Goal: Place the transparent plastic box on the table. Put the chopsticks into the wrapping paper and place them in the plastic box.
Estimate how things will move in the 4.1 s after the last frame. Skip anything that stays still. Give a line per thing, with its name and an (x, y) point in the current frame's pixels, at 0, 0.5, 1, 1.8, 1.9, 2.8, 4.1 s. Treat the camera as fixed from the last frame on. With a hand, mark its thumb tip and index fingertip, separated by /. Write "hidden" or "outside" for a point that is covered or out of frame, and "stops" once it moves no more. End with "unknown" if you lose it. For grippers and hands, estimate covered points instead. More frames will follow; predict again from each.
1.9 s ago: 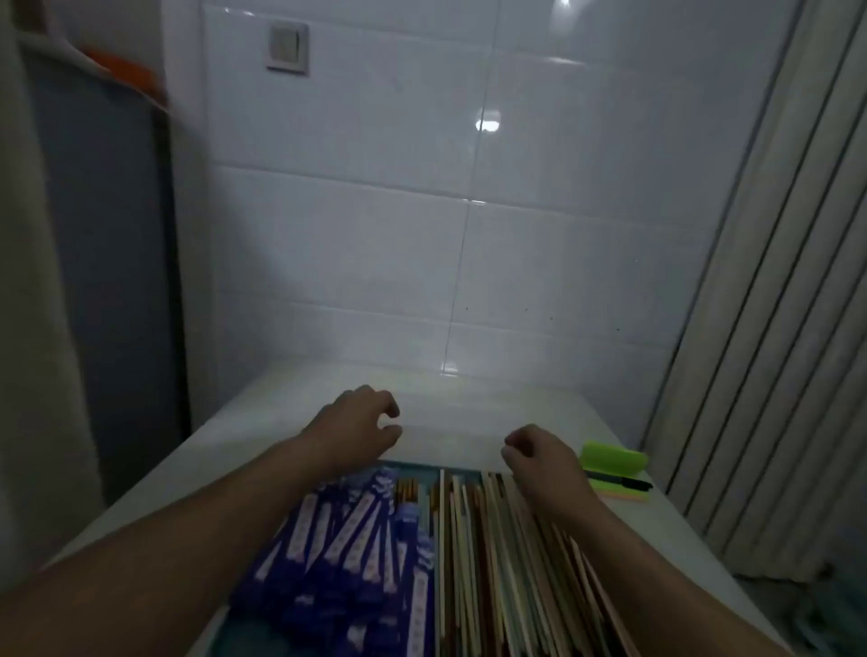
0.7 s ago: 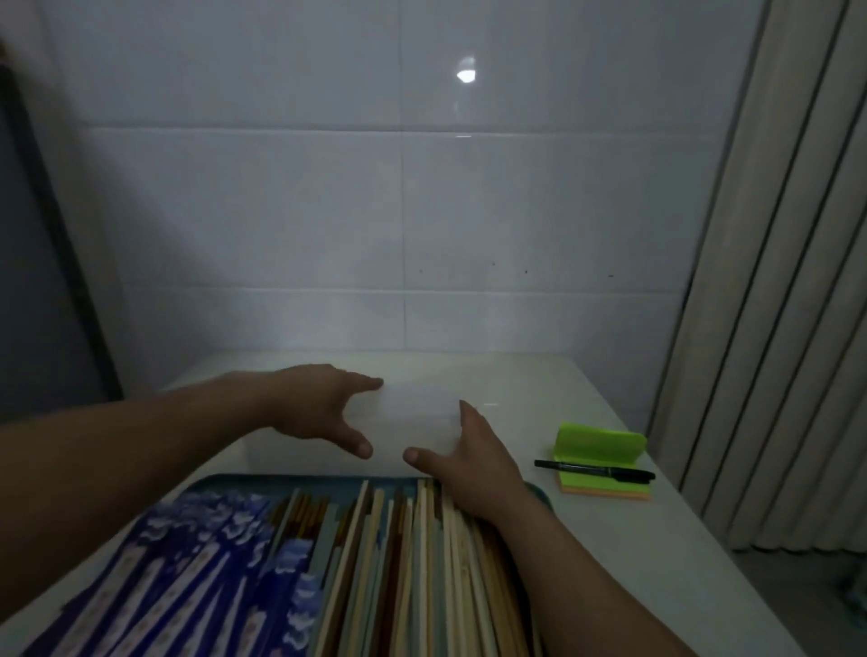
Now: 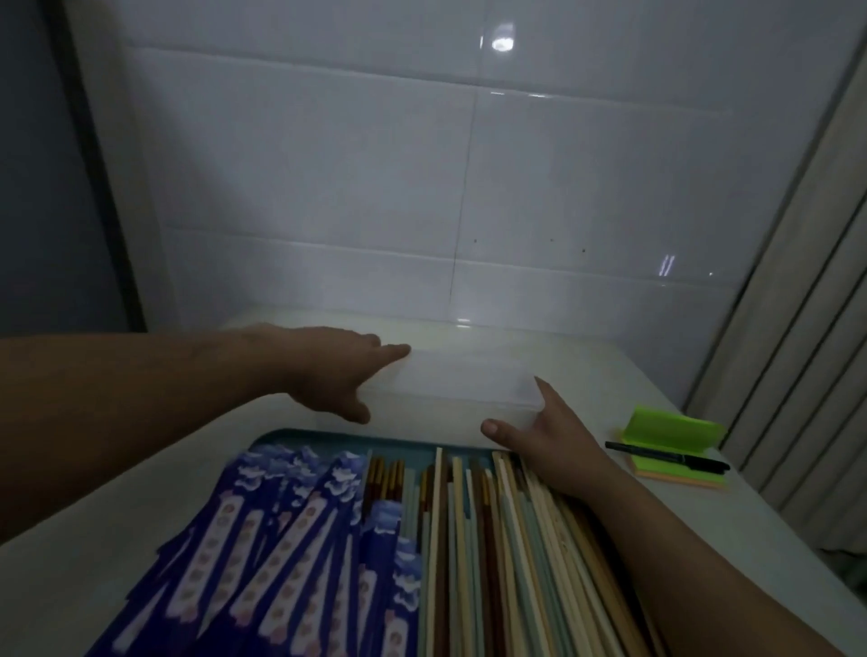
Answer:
transparent plastic box: (433, 392) (429, 398) (420, 396) (416, 388) (417, 390) (411, 396) (411, 396)
left hand: (372, 416)/(411, 339) (358, 423)/(404, 345) (355, 389)/(380, 341) (365, 330)/(345, 351) (370, 328)/(335, 332) (354, 540)/(299, 502) (424, 489)/(388, 450)
right hand: (482, 421)/(498, 375) (481, 422)/(493, 377) (473, 421)/(486, 388) (482, 437)/(507, 410) (494, 434)/(510, 400) (567, 477)/(590, 499) (475, 491)/(487, 442)

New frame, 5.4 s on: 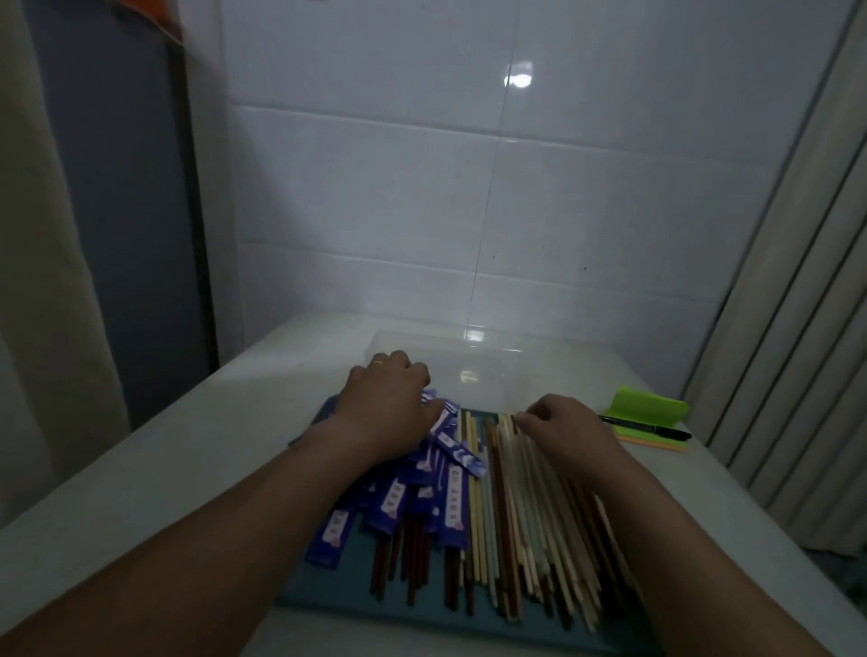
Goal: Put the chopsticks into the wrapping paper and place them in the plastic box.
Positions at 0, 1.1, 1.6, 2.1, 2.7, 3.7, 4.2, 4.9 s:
blue paper chopstick sleeve: (420, 400) (475, 418) (480, 416) (483, 421) (486, 427) (486, 436) (484, 427) (504, 437)
pair of pale wooden chopsticks: hidden hidden (575, 449) (575, 476) (565, 487) (550, 496) (550, 486) (520, 455)
left hand: (444, 396)/(426, 377) (481, 417)/(478, 412) (488, 419)/(482, 437) (489, 425)/(488, 437) (490, 432)/(495, 439) (496, 436)/(496, 444) (494, 427)/(492, 443) (516, 463)/(510, 469)
right hand: (519, 415)/(526, 422) (563, 465)/(582, 484) (566, 434)/(580, 459) (552, 452)/(563, 450) (535, 469)/(564, 487) (525, 467)/(553, 480) (531, 455)/(560, 473) (537, 420)/(530, 436)

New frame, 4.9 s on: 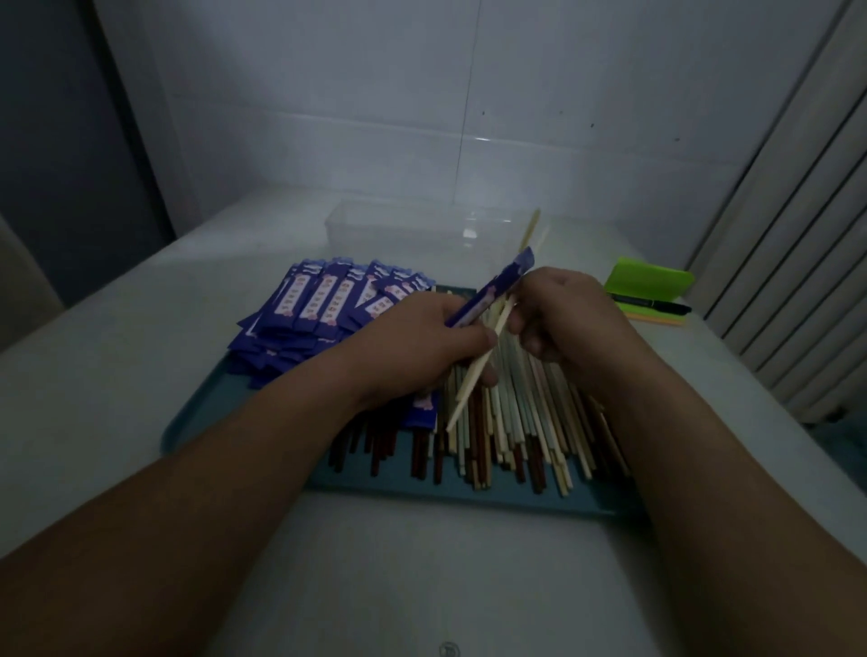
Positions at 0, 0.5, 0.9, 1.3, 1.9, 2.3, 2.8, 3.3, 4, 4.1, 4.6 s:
blue paper chopstick sleeve: (477, 303) (495, 285) (463, 303) (444, 303) (445, 303) (447, 303) (444, 306) (441, 296) (426, 200) (414, 197) (392, 253)
pair of pale wooden chopsticks: (496, 325) (535, 281) (557, 264) (617, 246) (590, 248) (538, 276) (498, 296) (481, 290) (489, 211) (474, 202) (434, 260)
left hand: (489, 330)/(484, 339) (486, 283)/(487, 325) (484, 307)/(487, 293) (463, 313)/(459, 291) (470, 310)/(470, 289) (466, 303)/(466, 299) (457, 307)/(458, 295) (456, 292)/(460, 280) (373, 239)/(377, 212) (373, 242)/(379, 218) (373, 251)/(383, 233)
right hand: (517, 284)/(509, 303) (521, 274)/(516, 293) (539, 253)/(529, 277) (597, 237)/(583, 256) (551, 241)/(538, 260) (582, 238)/(550, 259) (576, 249)/(538, 259) (553, 260)/(537, 270) (556, 215)/(550, 215) (538, 201)/(524, 202) (511, 198)/(509, 209)

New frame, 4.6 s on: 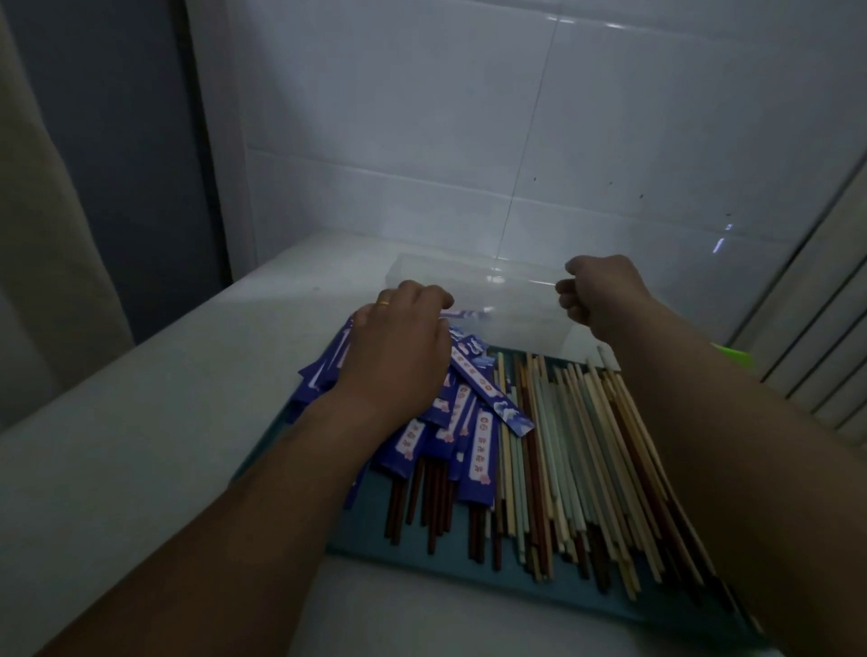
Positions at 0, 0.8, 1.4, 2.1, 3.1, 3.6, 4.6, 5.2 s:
blue paper chopstick sleeve: (488, 390) (488, 390) (488, 390) (488, 390) (504, 405) (497, 370) (502, 372) (535, 351)
pair of pale green chopsticks: (558, 454) (558, 454) (568, 456) (584, 376) (623, 366) (629, 356) (564, 364) (583, 357)
left hand: (439, 317)/(448, 299) (524, 405)/(527, 397) (531, 405)/(533, 402) (543, 395)/(546, 400) (506, 403)/(518, 395) (525, 374)/(516, 355) (532, 378)/(520, 361) (508, 325)/(497, 325)
right hand: (571, 271)/(567, 280) (529, 402)/(574, 423) (553, 395)/(589, 423) (580, 352)/(571, 361) (638, 341)/(626, 349) (641, 334)/(632, 342) (616, 325)/(598, 348) (595, 343)/(599, 362)

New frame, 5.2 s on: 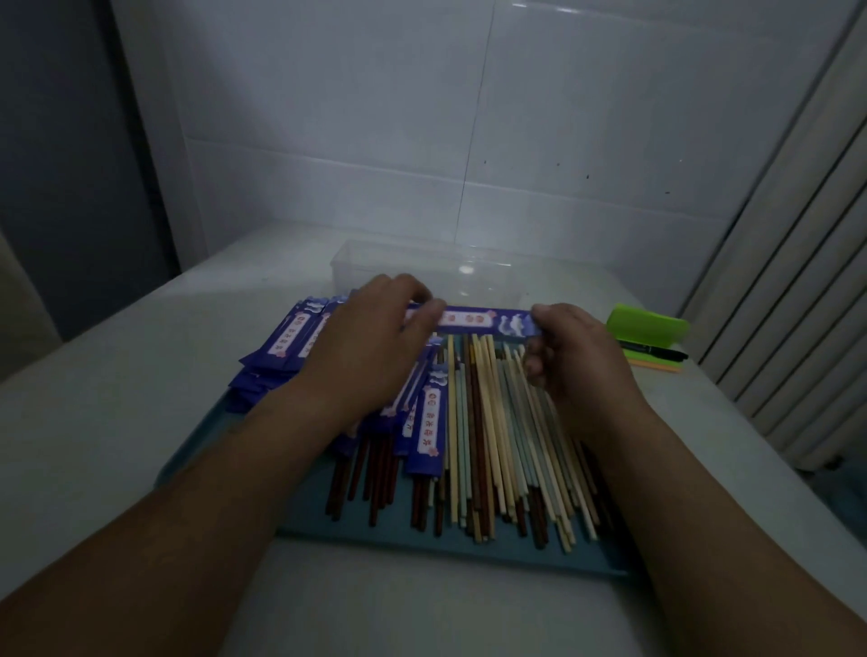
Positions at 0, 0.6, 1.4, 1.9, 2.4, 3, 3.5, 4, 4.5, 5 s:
blue paper chopstick sleeve: (467, 320) (454, 320) (468, 279) (414, 272) (407, 308) stops
pair of pale green chopsticks: (515, 324) (505, 324) (517, 285) (453, 260) (450, 317) stops
pair of yellow bamboo chopsticks: hidden hidden (491, 412) (491, 412) (491, 412) (491, 412) (495, 398) (509, 370) (503, 336) (534, 319)
left hand: (441, 296)/(435, 299) (408, 284)/(410, 314) (338, 248)/(364, 265) (334, 252)/(358, 269) (427, 359)/(395, 330) (469, 365)/(449, 355) (467, 360)/(451, 357) (473, 349)/(463, 361) (477, 361)/(482, 376) (464, 347)/(470, 380)
right hand: (531, 311)/(534, 329) (532, 310)/(509, 324) (543, 282)/(534, 287) (478, 247)/(472, 252) (501, 357)/(516, 379) (473, 370)/(505, 374) (479, 366)/(511, 376) (507, 326)/(506, 363) (505, 314)/(502, 335) (523, 308)/(513, 325)

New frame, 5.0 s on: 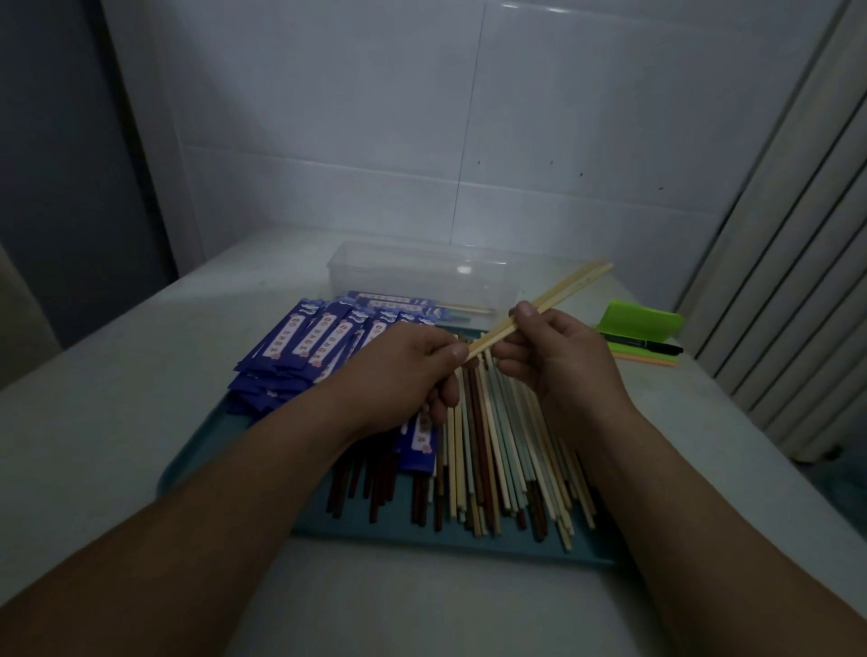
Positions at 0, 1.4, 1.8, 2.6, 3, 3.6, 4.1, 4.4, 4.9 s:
pair of yellow bamboo chopsticks: (528, 316) (546, 319) (551, 317) (520, 314) (586, 294) (551, 309) (515, 326) (497, 332) (484, 337)
blue paper chopstick sleeve: hidden (448, 338) (454, 319) (447, 330) (451, 337) (459, 337) (453, 339) stops
left hand: (461, 345)/(467, 377) (427, 330)/(425, 338) (404, 305)/(403, 335) (471, 339)/(466, 303) (463, 339)/(465, 314) (475, 346)/(480, 310) (465, 350)/(469, 318) (469, 352)/(472, 329) (462, 349)/(468, 324)
right hand: (518, 306)/(508, 323) (517, 315)/(507, 334) (519, 313)/(511, 333) (490, 317)/(486, 342) (560, 288)/(542, 302) (497, 305)/(496, 328) (531, 290)/(500, 317) (542, 298)/(524, 318) (554, 298)/(526, 318)

